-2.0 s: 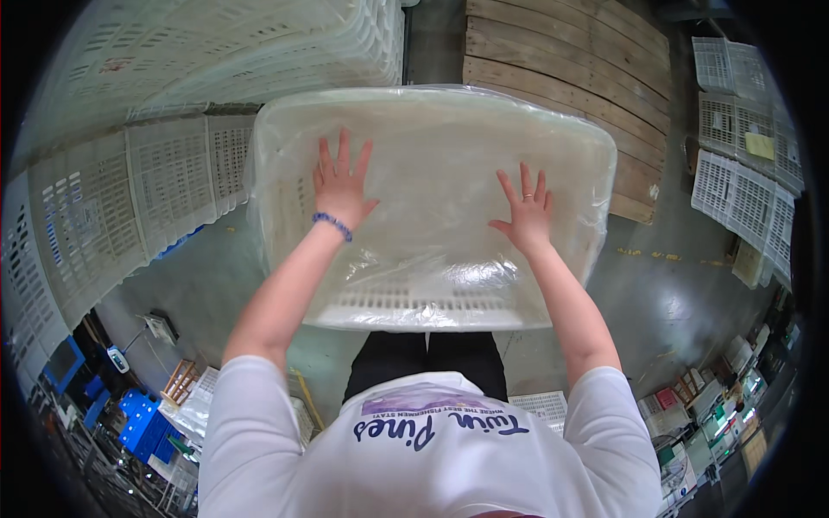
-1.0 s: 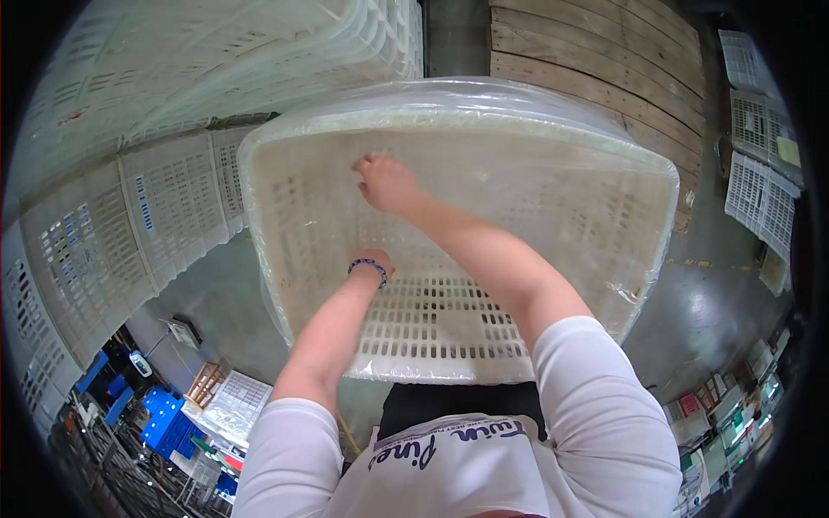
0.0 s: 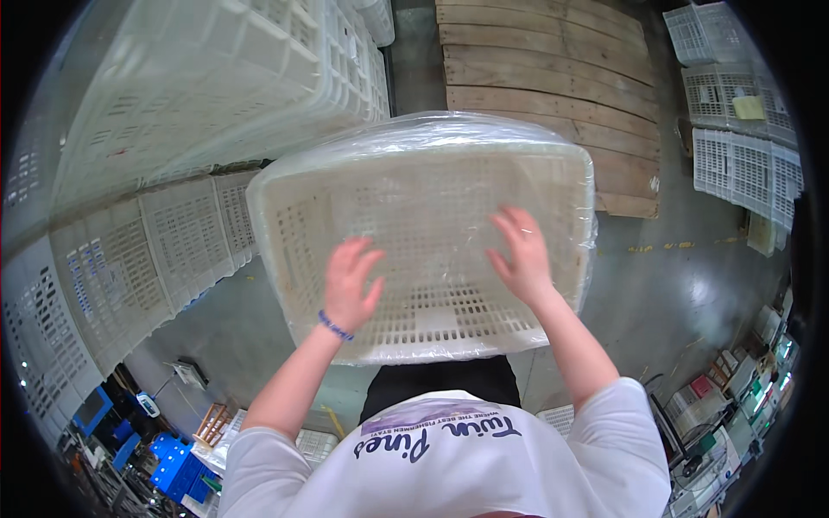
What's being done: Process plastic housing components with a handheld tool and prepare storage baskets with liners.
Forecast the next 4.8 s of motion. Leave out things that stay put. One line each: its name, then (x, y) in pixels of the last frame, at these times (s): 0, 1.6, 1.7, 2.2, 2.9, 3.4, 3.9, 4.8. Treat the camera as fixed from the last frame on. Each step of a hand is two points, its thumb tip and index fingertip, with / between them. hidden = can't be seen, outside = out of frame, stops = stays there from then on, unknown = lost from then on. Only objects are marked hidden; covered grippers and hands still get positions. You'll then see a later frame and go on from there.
stack of white plastic baskets: (425, 243) (449, 239) (466, 231) (537, 181) (566, 194) (575, 162) (568, 157) (568, 157)
clear plastic liner bag: (425, 236) (452, 240) (470, 231) (540, 184) (575, 197) (596, 161) (598, 172) (598, 172)
white perforated plastic basket: hidden (119, 83) (119, 83) (119, 83) (119, 83) (119, 83) (124, 105) (183, 141)
clear plastic liner bag: hidden hidden hidden hidden (143, 55) (143, 55) (143, 55) (67, 153)
left hand: (374, 282)/(371, 255) (317, 298)/(310, 294) (335, 283)/(326, 275) (411, 211)/(401, 194) (470, 160)/(464, 128) (115, 141)/(77, 114) (125, 219)/(106, 224) unknown
right hand: (498, 251)/(502, 219) (563, 313)/(571, 308) (578, 310)/(584, 307) (640, 275)/(640, 276) (610, 310)/(611, 314) (628, 280)/(648, 282) unknown

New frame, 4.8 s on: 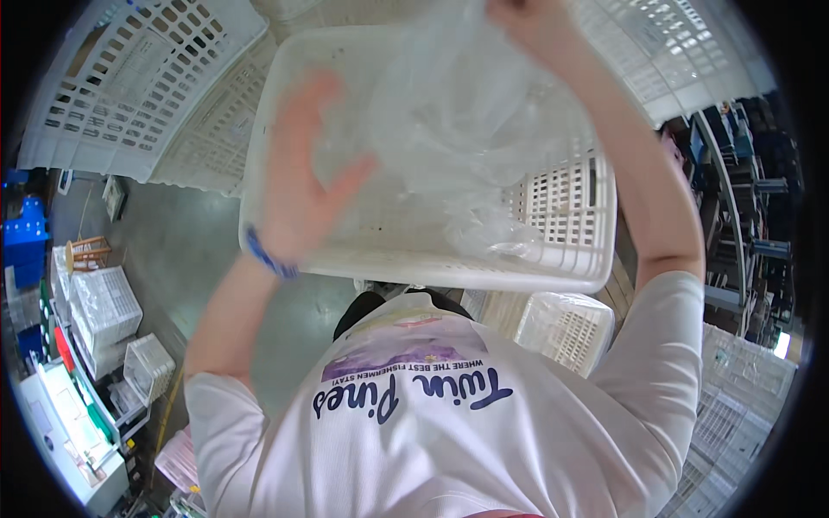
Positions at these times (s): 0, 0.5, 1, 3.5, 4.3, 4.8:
clear plastic liner bag: (460, 117) (552, 66) (608, 145) (608, 201) (543, 366) (567, 345)
left hand: (374, 160)/(351, 96) outside outside outside (621, 392)/(700, 356) (638, 376)/(634, 343)

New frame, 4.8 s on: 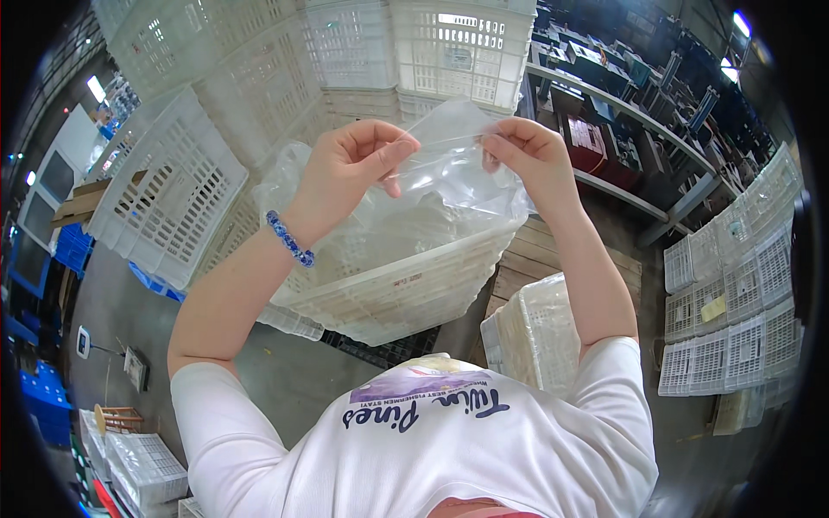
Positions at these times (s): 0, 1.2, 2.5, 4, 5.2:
clear plastic liner bag: (421, 194) (342, 227) (354, 286) (315, 239) (358, 262)
left hand: (406, 148)/(412, 151) (385, 327)/(386, 323) (335, 387)/(343, 392) (239, 295)/(234, 276) (195, 362)/(200, 361)
right hand: (488, 140)/(483, 138) (398, 242)/(410, 227) (367, 387)/(352, 381) (350, 148)/(340, 142) (515, 67)/(499, 53)

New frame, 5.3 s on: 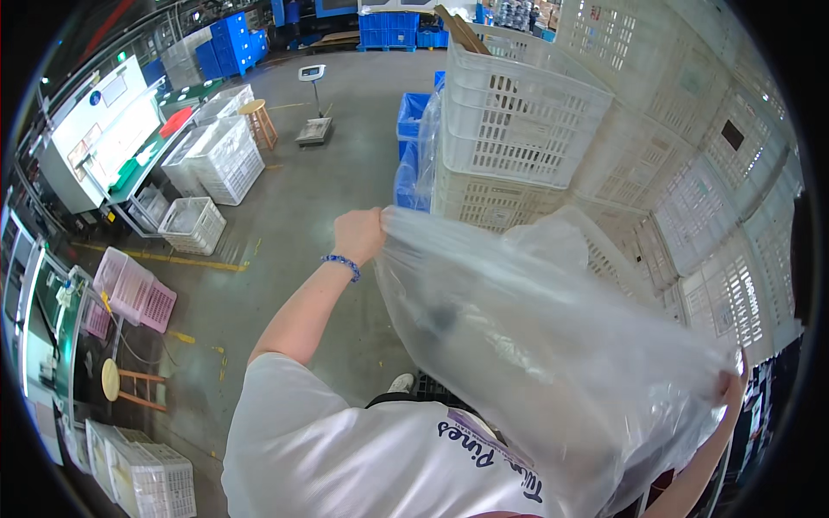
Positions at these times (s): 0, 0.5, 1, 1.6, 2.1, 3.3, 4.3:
clear plastic liner bag: (551, 343) (544, 338) (563, 362) (600, 356) (564, 311) (554, 352) (568, 322)
left hand: (385, 218)/(378, 224) (351, 248)/(397, 254) (410, 301)/(406, 291) (596, 208)/(609, 204) (509, 223)/(536, 211) (489, 255)/(489, 256) (501, 189)/(500, 195)
right hand: (727, 378)/(734, 353) (720, 372)/(718, 369) (724, 379)/(735, 376) (704, 370)/(727, 359) (666, 436)/(671, 431) (652, 416)/(651, 406) (690, 345)/(688, 345)

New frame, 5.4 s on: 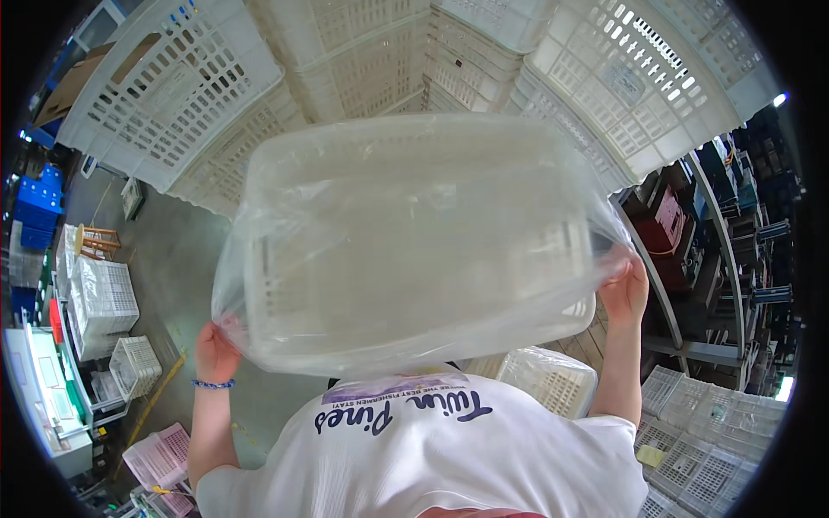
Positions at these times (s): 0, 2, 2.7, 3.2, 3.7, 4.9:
white perforated plastic basket: (421, 240) (421, 240) (421, 240) (421, 240) (421, 240) (388, 231)
clear plastic liner bag: (417, 246) (404, 256) (399, 244) (406, 233) (407, 230) (397, 220)
left hand: (217, 321)/(226, 308) (357, 284)/(347, 254) unknown
right hand: (632, 251)/(622, 243) (375, 234)/(375, 228) (338, 213)/(336, 197) (435, 214)/(439, 209) (450, 220)/(435, 197) (423, 312)/(414, 277)

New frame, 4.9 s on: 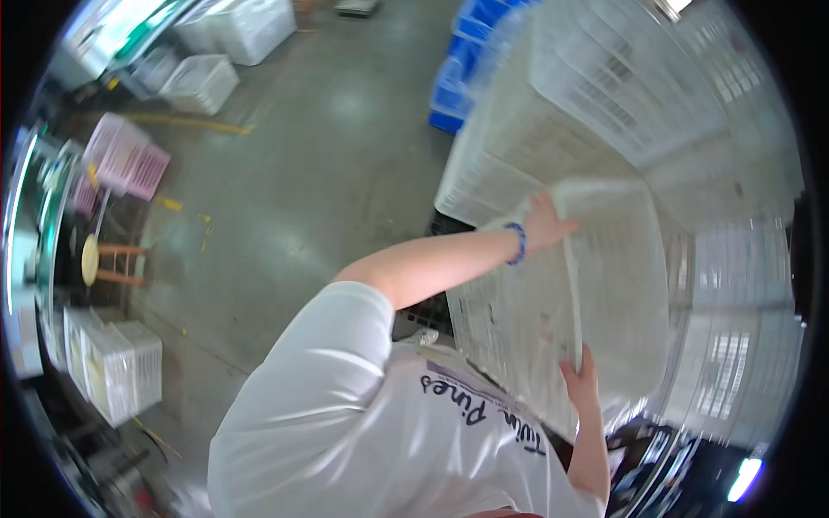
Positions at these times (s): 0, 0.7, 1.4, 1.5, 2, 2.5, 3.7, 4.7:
stack of white plastic baskets: hidden hidden (513, 444) (513, 444) (513, 444) (513, 444) (455, 467) (431, 418)
clear plastic liner bag: hidden hidden (528, 461) (528, 461) (528, 461) (528, 461) (464, 474) (434, 427)
white perforated plastic basket: (596, 304) (622, 308) (623, 316) stops
clear plastic liner bag: (602, 304) (627, 311) (626, 317) (623, 322) stops
left hand: (575, 224)/(539, 188) (627, 215)/(605, 190) (628, 236)/(620, 228) (624, 223)/(617, 220) (433, 267)/(431, 267) (444, 322)/(444, 320) (446, 388)/(446, 385) (424, 354)/(420, 346)
right hand: (564, 362)/(578, 340) (565, 400)/(584, 395) (583, 375)/(594, 378) (581, 371)/(593, 371) (457, 401)/(485, 404) (383, 431)/(391, 448) (309, 465)/(304, 471) (323, 484)/(322, 489)

